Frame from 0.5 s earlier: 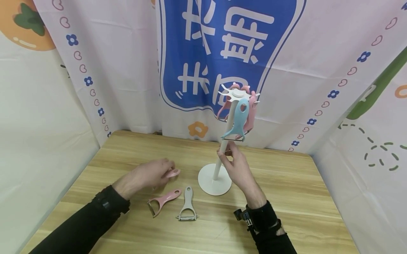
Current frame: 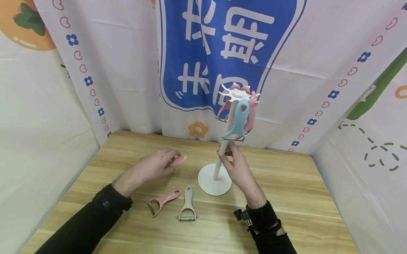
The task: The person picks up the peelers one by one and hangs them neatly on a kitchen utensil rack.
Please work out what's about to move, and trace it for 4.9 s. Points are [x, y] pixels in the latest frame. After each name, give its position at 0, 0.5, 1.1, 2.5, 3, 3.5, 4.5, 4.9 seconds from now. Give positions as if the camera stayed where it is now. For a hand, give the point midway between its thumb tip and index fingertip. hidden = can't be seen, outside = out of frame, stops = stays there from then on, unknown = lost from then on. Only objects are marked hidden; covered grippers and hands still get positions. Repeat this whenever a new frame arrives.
pink peeler: [172, 166] [177, 156] [181, 146] [196, 121] [201, 112] [205, 103] [212, 93] [216, 97]
left hand: [173, 162] [179, 152] [180, 143] [195, 118] [199, 110] [203, 102] [209, 92] [213, 95]

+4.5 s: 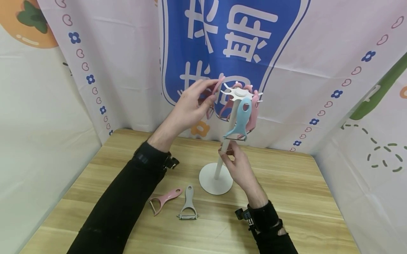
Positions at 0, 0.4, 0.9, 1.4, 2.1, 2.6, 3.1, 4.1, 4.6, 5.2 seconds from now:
pink peeler: [214, 92] [218, 96] [219, 99] [219, 102] stops
left hand: [212, 91] [215, 94] [217, 97] [217, 100] [205, 115] [198, 129] [193, 140] [184, 164] [182, 175] [174, 185]

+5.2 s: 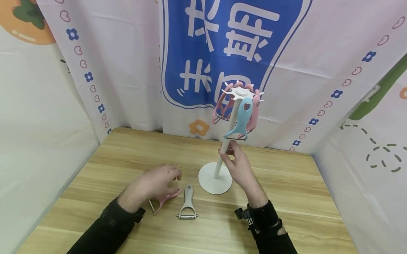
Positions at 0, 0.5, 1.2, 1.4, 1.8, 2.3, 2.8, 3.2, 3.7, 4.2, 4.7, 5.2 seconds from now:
pink peeler: [164, 198] [164, 198] [165, 195] [167, 192] [173, 183] [177, 169] [180, 161] [180, 155] [180, 152] [183, 143] [189, 132] [197, 117]
left hand: [173, 185] [170, 191] [164, 194] [166, 192] [176, 180] [177, 168] [178, 159] [176, 154] [176, 151] [179, 143] [184, 133] [192, 117]

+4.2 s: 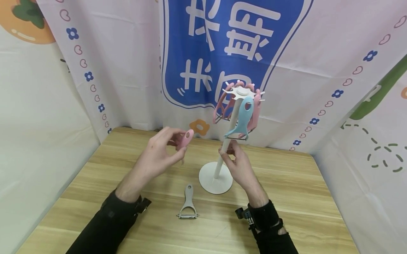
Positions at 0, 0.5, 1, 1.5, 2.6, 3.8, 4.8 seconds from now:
pink peeler: [184, 143] [190, 132] [198, 117] [203, 108] [217, 99] [221, 105] [220, 106]
left hand: [180, 143] [185, 132] [193, 116] [198, 108] [212, 99] [212, 108] [198, 133]

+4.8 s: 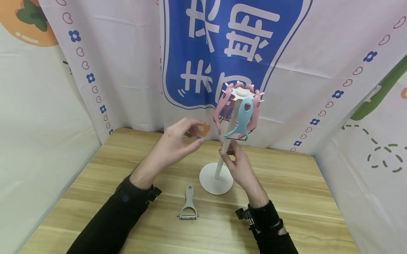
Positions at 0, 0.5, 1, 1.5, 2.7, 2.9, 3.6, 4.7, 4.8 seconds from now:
light grey peeler: [189, 202] [189, 202] [189, 202] [189, 202] [189, 202] [189, 203] [185, 198] [186, 176] [186, 174]
left hand: [198, 134] [197, 149] [194, 164] [191, 178] [183, 195] [184, 195] [183, 195] [185, 175] [185, 173]

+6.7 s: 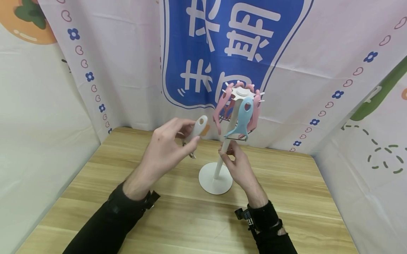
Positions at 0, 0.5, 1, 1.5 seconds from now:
light grey peeler: [195, 132] [206, 122] [220, 115] [226, 113]
left hand: [191, 133] [202, 122] [215, 116] [220, 112]

